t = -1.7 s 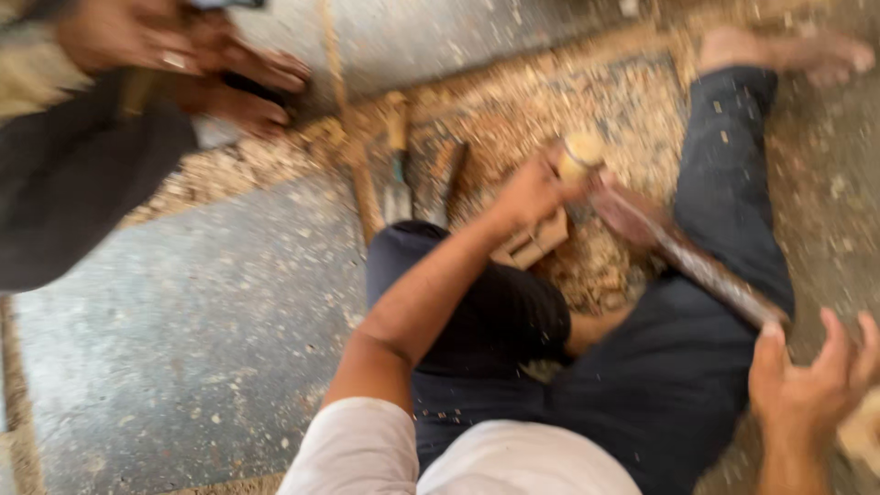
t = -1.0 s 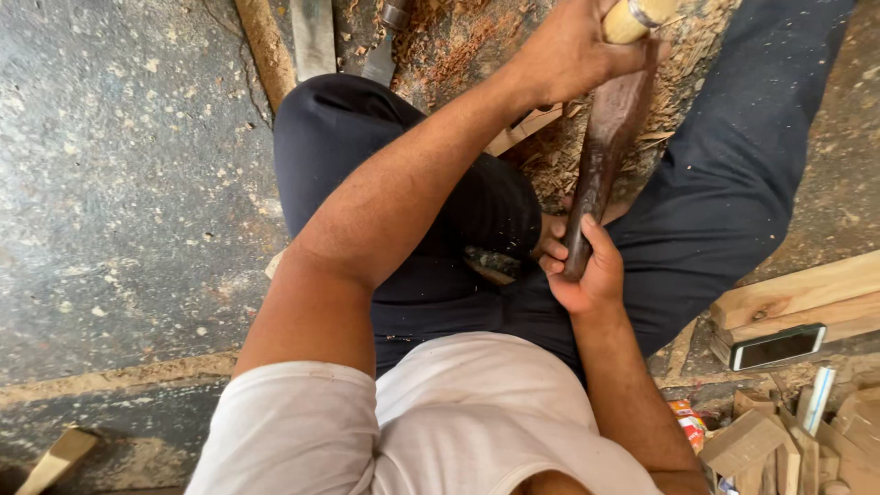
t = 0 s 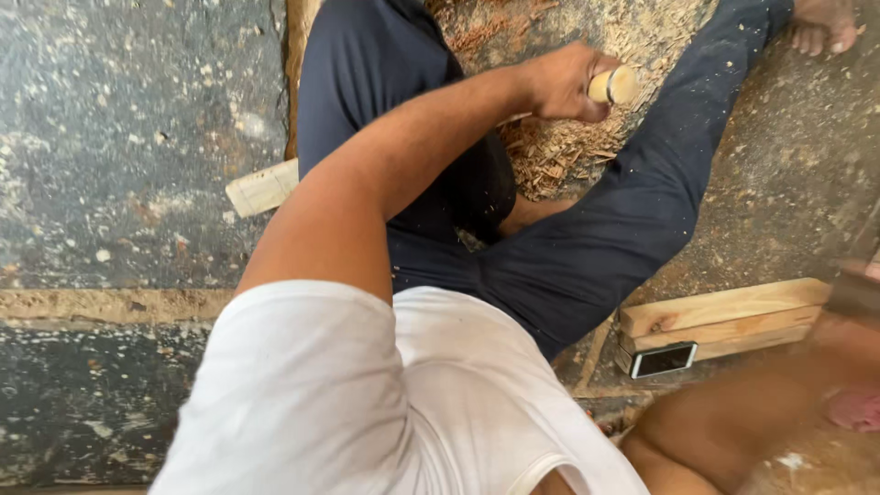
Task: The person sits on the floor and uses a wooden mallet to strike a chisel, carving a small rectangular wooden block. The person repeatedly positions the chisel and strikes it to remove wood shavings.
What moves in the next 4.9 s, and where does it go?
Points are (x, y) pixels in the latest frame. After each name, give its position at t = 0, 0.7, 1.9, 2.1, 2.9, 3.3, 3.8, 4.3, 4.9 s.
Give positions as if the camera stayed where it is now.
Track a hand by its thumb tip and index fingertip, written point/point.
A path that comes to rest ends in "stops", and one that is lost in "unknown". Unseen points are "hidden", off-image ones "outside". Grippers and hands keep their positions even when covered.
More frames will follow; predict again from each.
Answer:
dark wooden club mallet: (650, 232) (567, 178) (560, 177) (574, 177) (553, 175) (542, 195) (533, 179) (532, 173) (545, 186)
chisel with pale wooden handle and metal ring: (600, 88) (564, 77) (564, 77) (564, 77) (564, 77) (562, 101) (541, 84) (544, 51) (585, 66)
left hand: (600, 110)/(611, 98) (498, 153)/(490, 124) (501, 180)/(506, 164) (514, 173)/(512, 155) (490, 204)/(497, 188) (580, 130)/(595, 97) (576, 97)/(569, 63) (591, 75)/(575, 63) (603, 93)/(605, 77)

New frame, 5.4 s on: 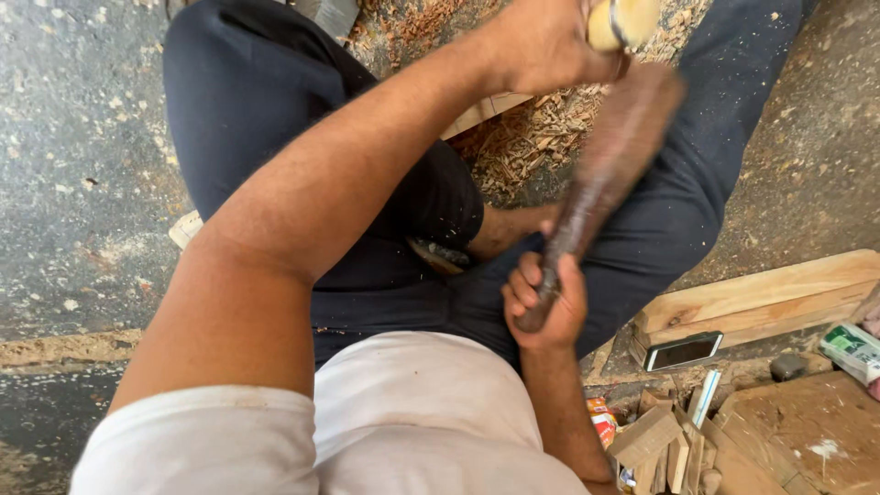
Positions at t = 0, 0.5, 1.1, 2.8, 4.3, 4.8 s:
dark wooden club mallet: (600, 190) (677, 209) (768, 232) hidden (807, 338) (774, 288)
chisel with pale wooden handle and metal ring: (605, 30) (600, 99) (625, 57) (640, 57) (626, 78) (642, 49)
left hand: (622, 70)/(621, 48) (594, 132)/(614, 106) (634, 80)/(626, 58) (641, 78)/(665, 35) (631, 100)/(653, 67) (633, 78)/(655, 42)

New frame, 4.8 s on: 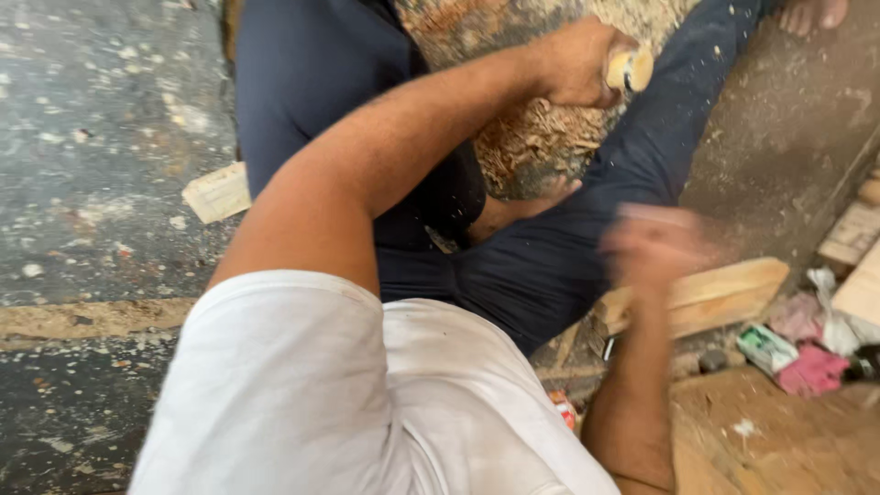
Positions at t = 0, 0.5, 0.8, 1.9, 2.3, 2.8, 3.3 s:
dark wooden club mallet: (714, 275) (692, 246) (661, 233) (600, 270) (631, 234) (634, 224) (638, 223)
chisel with pale wooden handle and metal ring: (616, 71) (519, 124) (587, 86) (88, 95) (176, 205) (127, 92) (517, 67)
left hand: (608, 94)/(626, 67) (560, 128)/(571, 93) (613, 97)/(635, 69) (167, 90)/(147, 57) (234, 183)/(216, 135) (198, 106)/(137, 58) (605, 64)/(590, 60)
right hand: (673, 214)/(696, 191) (602, 295)/(614, 291) (591, 290)/(602, 289) (592, 271)/(600, 261) (606, 252)/(617, 241) (593, 257)/(601, 257) (577, 280)/(586, 282)

